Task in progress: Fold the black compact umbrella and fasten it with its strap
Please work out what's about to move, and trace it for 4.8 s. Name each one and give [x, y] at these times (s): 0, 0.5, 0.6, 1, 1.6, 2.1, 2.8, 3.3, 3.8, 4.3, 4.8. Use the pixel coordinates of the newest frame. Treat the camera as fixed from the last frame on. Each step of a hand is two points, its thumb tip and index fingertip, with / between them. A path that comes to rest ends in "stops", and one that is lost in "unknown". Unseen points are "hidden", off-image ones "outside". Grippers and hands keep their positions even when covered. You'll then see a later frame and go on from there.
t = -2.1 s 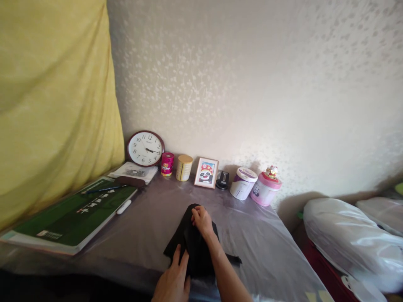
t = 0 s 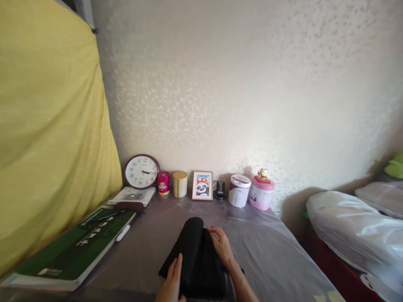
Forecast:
black compact umbrella: [195, 258] [199, 246] [197, 248] [194, 253] [200, 255] [200, 255] [195, 259] [192, 256] [191, 253] [195, 253] [195, 254]
left hand: [174, 299]/[181, 254] [176, 271]/[172, 241] [177, 270]/[173, 244] [175, 283]/[175, 253] [182, 295]/[180, 256] [185, 297]/[180, 255] [182, 296]/[181, 271] [181, 296]/[194, 263] [179, 294]/[193, 261] [179, 296]/[188, 259] [181, 290]/[184, 256]

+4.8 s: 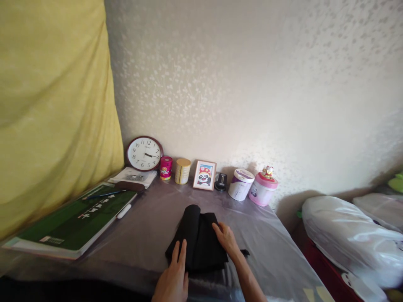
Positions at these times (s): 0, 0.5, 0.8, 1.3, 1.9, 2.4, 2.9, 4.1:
left hand: [180, 272]/[184, 241] [178, 279]/[186, 245] [180, 277]/[186, 254] [184, 273]/[190, 247] [177, 274]/[190, 245] [176, 276]/[190, 244] [178, 272]/[187, 240] [179, 276]/[183, 250]
right hand: [215, 224]/[213, 228] [195, 214]/[194, 217] [187, 219]/[189, 215] [180, 226]/[177, 234] [186, 223]/[181, 224] [199, 205]/[196, 205] unknown

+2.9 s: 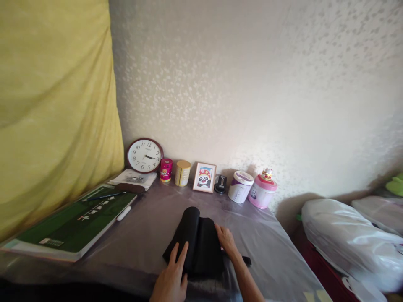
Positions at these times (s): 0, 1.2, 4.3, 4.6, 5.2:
black compact umbrella: [193, 242] [188, 242] [198, 245] [201, 248] [202, 247]
left hand: [178, 275]/[187, 242] [179, 278]/[182, 252] [181, 272]/[182, 245] [182, 280]/[183, 248] [186, 280]/[186, 246]

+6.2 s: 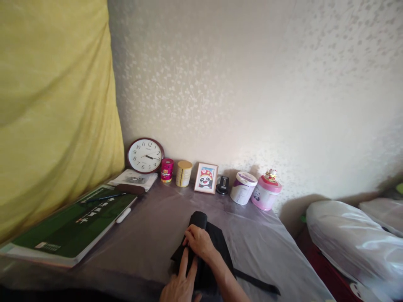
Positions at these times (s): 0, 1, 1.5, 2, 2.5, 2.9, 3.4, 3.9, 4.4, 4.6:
left hand: [189, 295]/[196, 258] [183, 289]/[193, 254] [186, 288]/[192, 252] [183, 295]/[191, 252] [184, 292]/[191, 262] [185, 286]/[184, 262] [185, 288]/[192, 261] [183, 290]/[192, 257] [185, 287]/[188, 264] [186, 288]/[189, 262]
right hand: [188, 232]/[184, 237] [193, 212]/[190, 217] [229, 238]/[225, 236] [214, 228]/[212, 232] [193, 226]/[193, 222] [188, 228]/[186, 237] [185, 233]/[181, 241] [180, 247]/[175, 254] [181, 250]/[175, 252] [182, 248]/[177, 251]

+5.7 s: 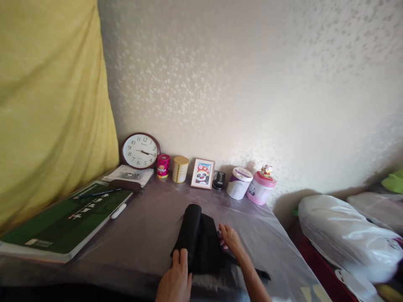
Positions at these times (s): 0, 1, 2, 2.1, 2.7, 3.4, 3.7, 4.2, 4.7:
left hand: [183, 271]/[186, 252] [183, 275]/[188, 254] [183, 274]/[191, 246] [181, 274]/[190, 245] [178, 274]/[188, 241] [179, 273]/[187, 239] [180, 274]/[185, 240] [179, 275]/[185, 242] [182, 272]/[183, 250]
right hand: [218, 228]/[216, 234] [190, 215]/[190, 212] [184, 237]/[178, 238] [186, 235]/[179, 236] [188, 207]/[183, 208] [210, 225]/[208, 229] [203, 222]/[200, 222] [189, 220]/[190, 215] [184, 225]/[181, 228]

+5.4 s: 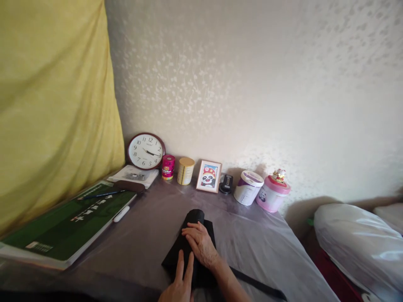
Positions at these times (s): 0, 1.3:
right hand: [189, 236]/[181, 235] [214, 231]/[210, 238]

